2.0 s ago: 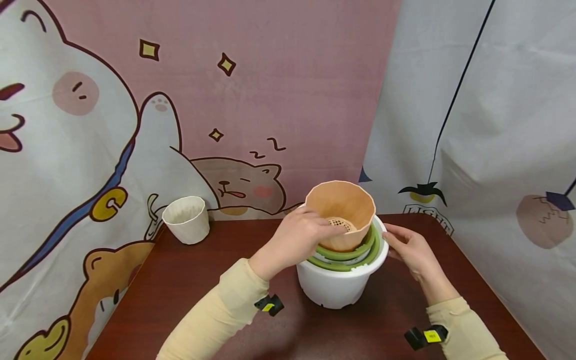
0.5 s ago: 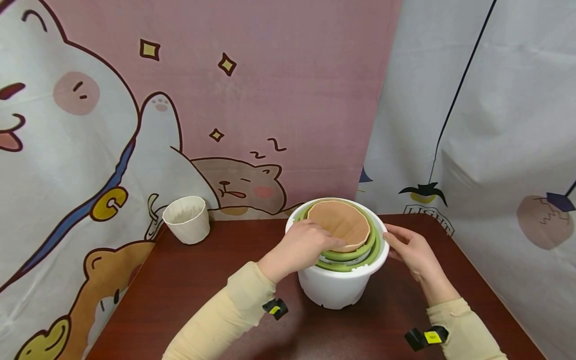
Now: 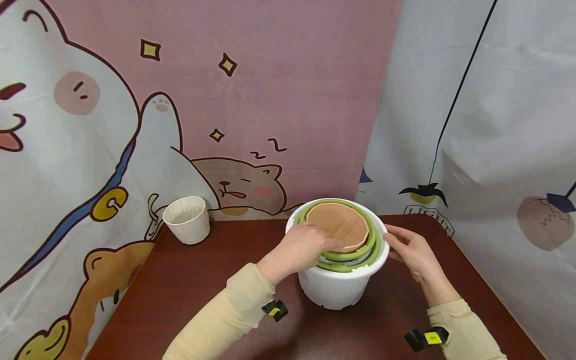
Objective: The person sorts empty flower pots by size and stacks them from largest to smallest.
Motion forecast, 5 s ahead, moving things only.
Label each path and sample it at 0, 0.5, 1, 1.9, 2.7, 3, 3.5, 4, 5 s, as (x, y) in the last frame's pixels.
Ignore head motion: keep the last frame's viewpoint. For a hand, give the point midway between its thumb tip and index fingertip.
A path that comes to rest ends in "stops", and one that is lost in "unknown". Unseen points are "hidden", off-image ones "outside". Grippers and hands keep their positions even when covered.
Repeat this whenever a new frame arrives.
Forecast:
left hand: (339, 247) (336, 241) (322, 237) (299, 231) (276, 231) (267, 231) (249, 233) (229, 230) (210, 225)

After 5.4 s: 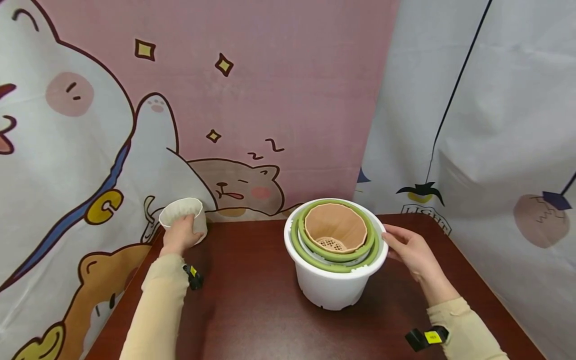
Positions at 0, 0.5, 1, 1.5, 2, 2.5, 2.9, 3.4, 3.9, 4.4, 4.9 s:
small cream ribbed flower pot: (184, 220) (183, 220) (184, 221) (186, 222) (192, 229) (198, 233) (203, 236) (214, 235) (225, 229) (236, 219) (244, 209)
left hand: (204, 226) (202, 225) (200, 235) (201, 236) (203, 234) (207, 239) (210, 242) (220, 238) (231, 232) (239, 225) (245, 217)

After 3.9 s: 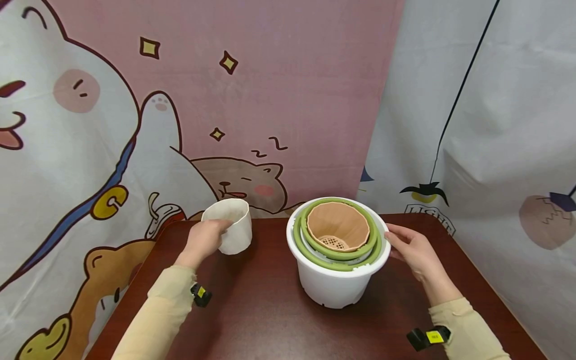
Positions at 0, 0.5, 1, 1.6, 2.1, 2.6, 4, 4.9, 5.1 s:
small cream ribbed flower pot: (228, 226) (239, 216) (246, 206) (256, 194) (266, 183) (280, 179) (329, 187) (340, 208) (341, 210)
left hand: (234, 229) (241, 222) (248, 214) (254, 202) (263, 194) (274, 190) (325, 199) (336, 219) (337, 223)

